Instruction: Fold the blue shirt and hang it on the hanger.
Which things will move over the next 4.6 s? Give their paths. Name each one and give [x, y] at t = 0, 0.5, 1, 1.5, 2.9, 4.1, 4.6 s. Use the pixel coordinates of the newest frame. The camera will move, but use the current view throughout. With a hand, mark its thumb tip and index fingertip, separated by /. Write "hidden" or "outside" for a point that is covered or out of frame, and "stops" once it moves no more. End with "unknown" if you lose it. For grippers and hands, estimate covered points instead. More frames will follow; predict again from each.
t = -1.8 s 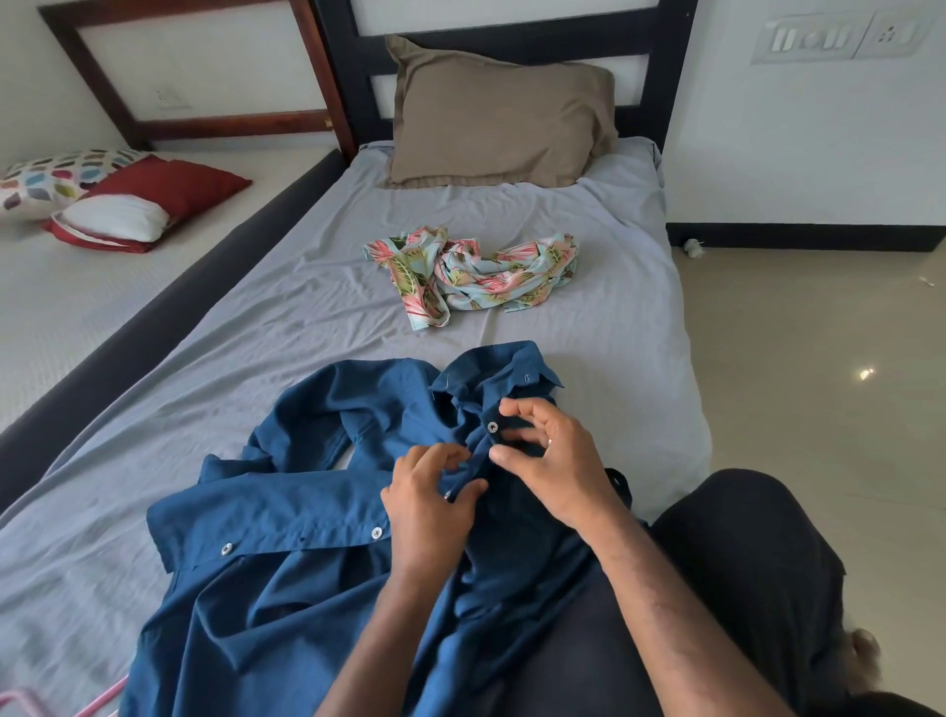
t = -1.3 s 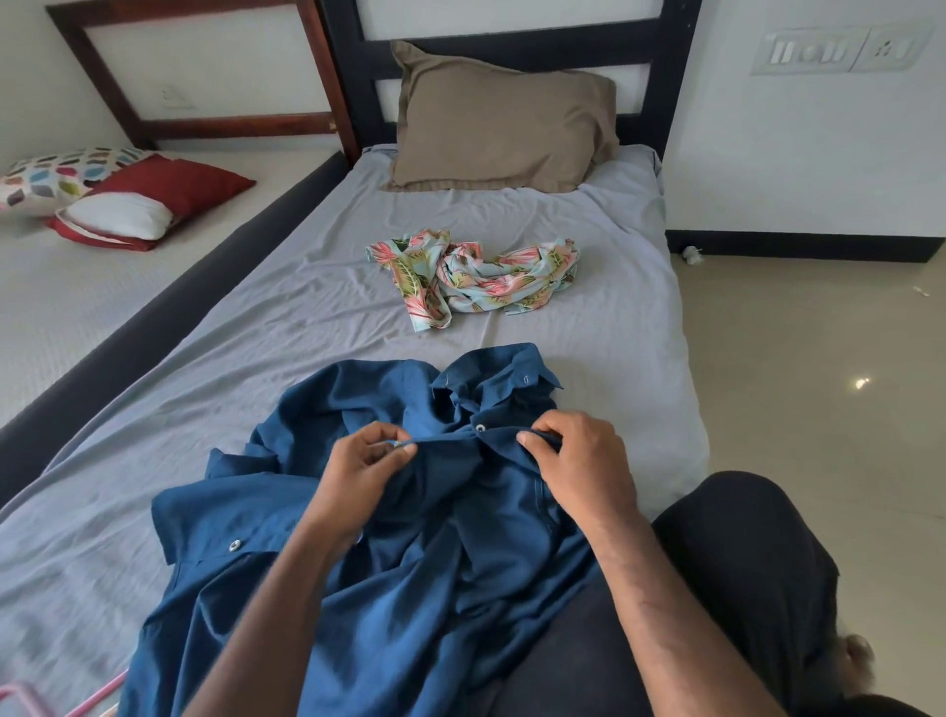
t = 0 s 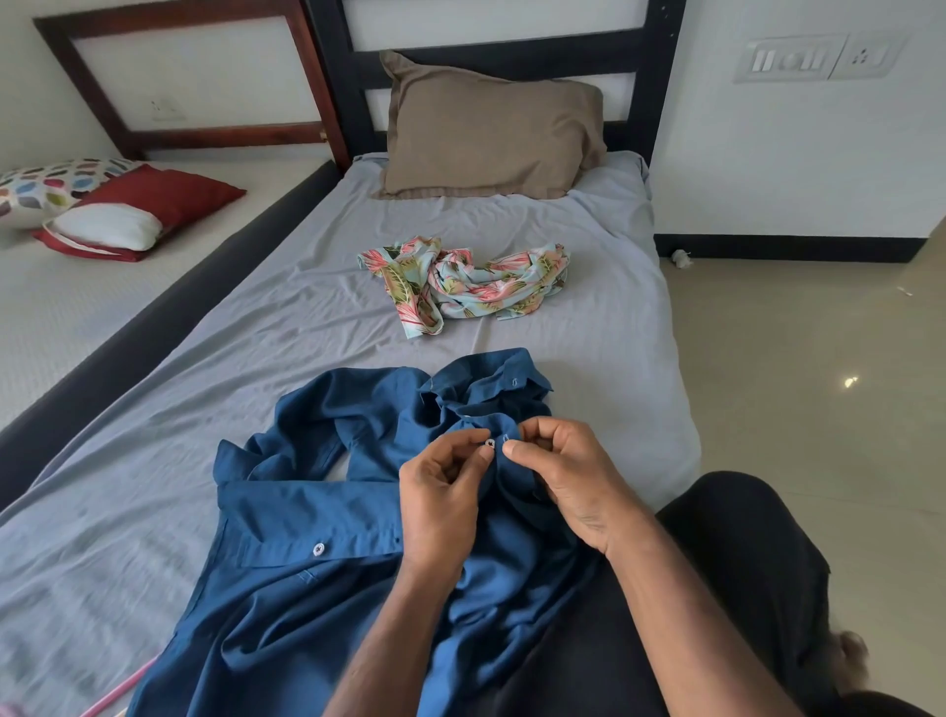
blue button-up shirt: [384, 547] [381, 553] [379, 557] [380, 557] [370, 548] [430, 534] [453, 556]
left hand: [488, 449]/[489, 433] [488, 450]/[493, 444] [488, 451]/[490, 442] [483, 450]/[489, 455] [472, 465]/[487, 475] [464, 387]/[483, 386] [471, 480]/[472, 463]
right hand: [501, 445]/[500, 449] [498, 451]/[497, 458] [497, 452]/[494, 461] [495, 456]/[490, 448] [486, 466]/[479, 451] [507, 446]/[506, 437] [499, 451]/[504, 459]

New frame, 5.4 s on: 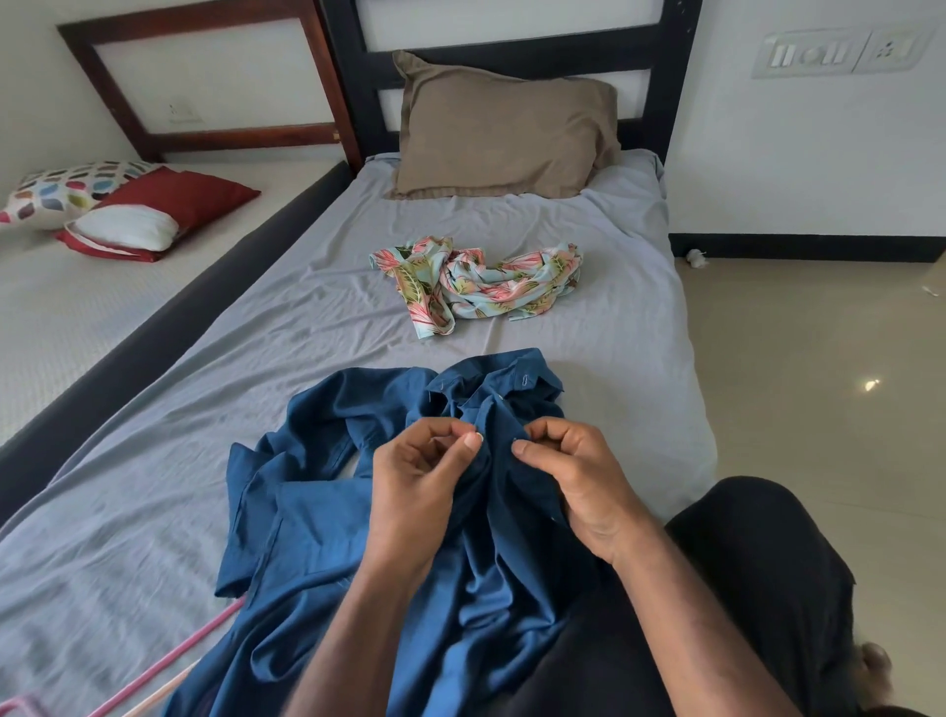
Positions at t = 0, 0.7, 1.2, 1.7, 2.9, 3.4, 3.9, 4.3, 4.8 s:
blue button-up shirt: [451, 554] [486, 563] [486, 560] [418, 554] [396, 556] [395, 551] [398, 551] [419, 550] [417, 552]
left hand: [475, 436]/[478, 435] [506, 458]/[509, 444] [477, 435]/[483, 442] [494, 438]/[499, 449] [485, 439]/[493, 474] [488, 452]/[501, 463] [472, 439]/[478, 459] [496, 441]/[502, 456] [494, 440]/[503, 455]

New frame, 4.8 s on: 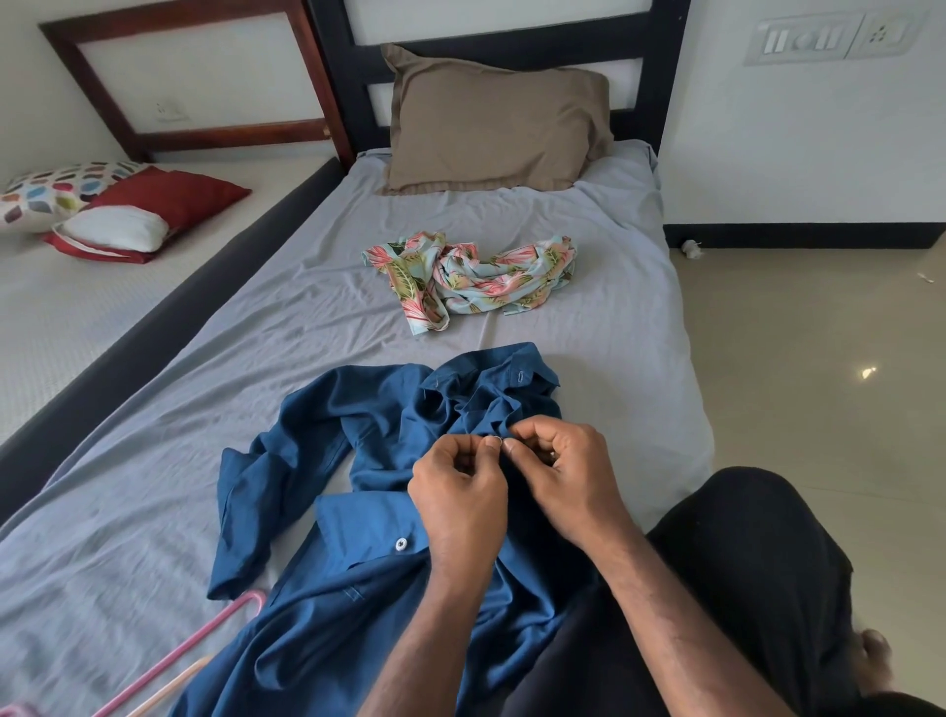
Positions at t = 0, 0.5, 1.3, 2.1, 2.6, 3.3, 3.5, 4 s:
blue button-up shirt: [411, 550] [387, 550] [458, 565] [478, 551] [465, 568] [421, 528] [424, 517] [446, 502]
left hand: [487, 436]/[497, 450] [480, 451]/[485, 467] [486, 453]/[490, 475] [488, 439]/[507, 451] [496, 509]/[501, 462] [397, 409]/[397, 411] [370, 368]/[377, 370] [440, 390]/[455, 381]
right hand: [506, 438]/[502, 446] [506, 452]/[493, 442] [483, 471]/[485, 463] [499, 442]/[492, 435] [505, 463]/[497, 438] [518, 439]/[506, 442] [511, 430]/[511, 431] [532, 392]/[540, 429]

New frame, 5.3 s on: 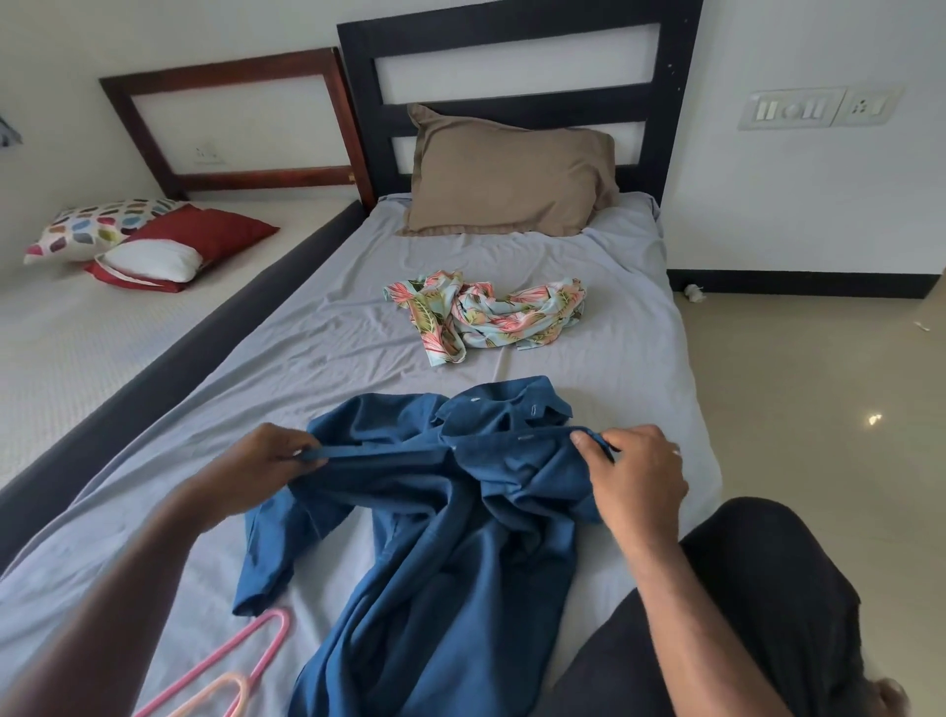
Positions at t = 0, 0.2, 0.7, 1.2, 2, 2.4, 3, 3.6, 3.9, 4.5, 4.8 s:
blue button-up shirt: [451, 547] [444, 521] [464, 535] [438, 547] [446, 545] [442, 547] [440, 546] [442, 542] [511, 554] [480, 546] [472, 534]
left hand: [313, 467]/[315, 479] [329, 386]/[329, 384] [452, 453]/[465, 451] [555, 503]/[554, 492] [545, 477]/[550, 466] [541, 472]/[547, 467] [533, 472]/[547, 479] [539, 474]/[552, 489] [535, 478]/[516, 491] [482, 424]/[468, 448] [498, 389]/[463, 406]
right hand: [579, 429]/[604, 469] [581, 369]/[601, 390] [559, 474]/[568, 497] [556, 468]/[560, 475] [555, 470]/[551, 475] [559, 473]/[544, 478] [547, 482]/[546, 482] [552, 477]/[550, 481] [581, 459]/[573, 432] [531, 414]/[540, 394] [556, 399]/[581, 400]

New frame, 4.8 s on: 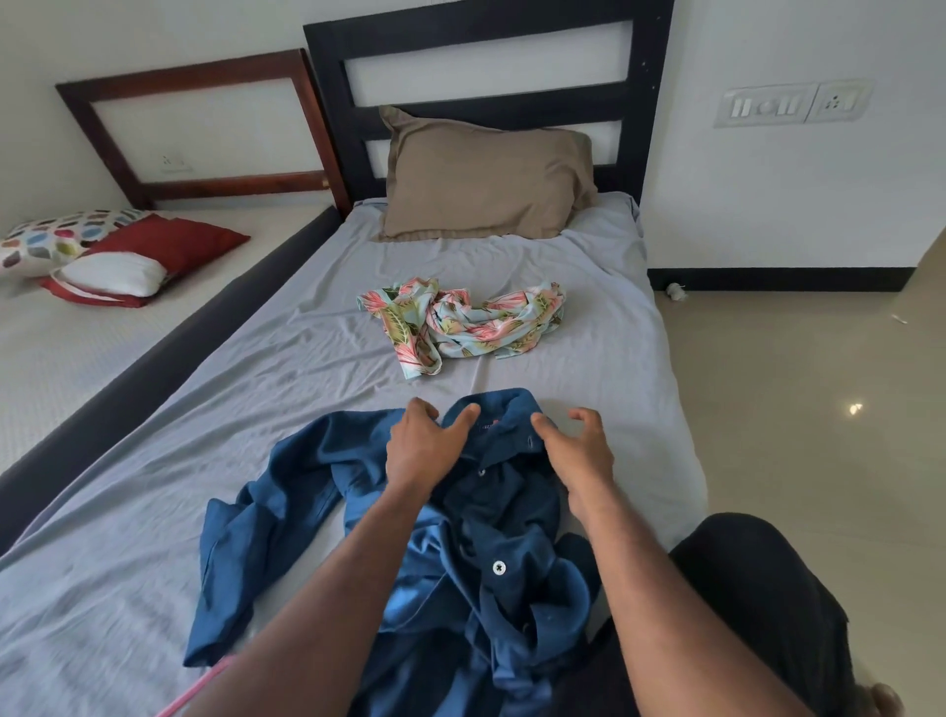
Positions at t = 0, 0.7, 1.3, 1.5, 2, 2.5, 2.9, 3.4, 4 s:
blue button-up shirt: [451, 562] [470, 555] [441, 465] [420, 395] [403, 115] outside outside [388, 29] outside
left hand: [475, 405]/[439, 423] [524, 410]/[499, 442] [491, 223]/[475, 262] outside/[425, 84] outside unknown
right hand: [537, 414]/[564, 412] [524, 467]/[507, 435] [491, 307]/[462, 253] [492, 178]/[441, 173] outside unknown

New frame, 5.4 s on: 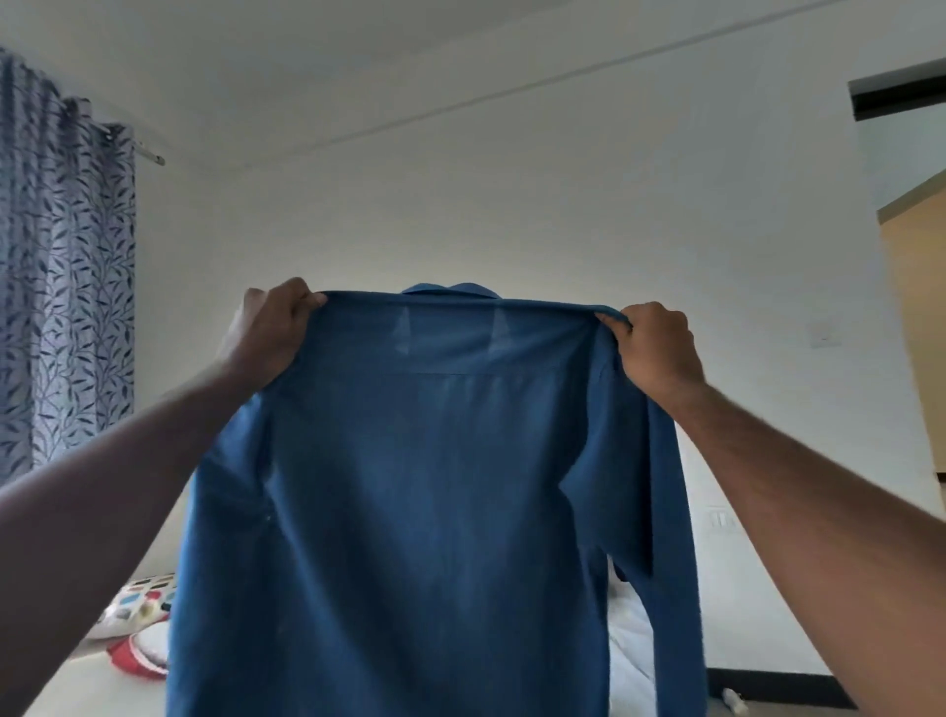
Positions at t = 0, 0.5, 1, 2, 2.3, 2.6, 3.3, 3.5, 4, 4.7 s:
blue button-up shirt: [436, 525] [443, 676] outside outside outside outside outside outside outside outside

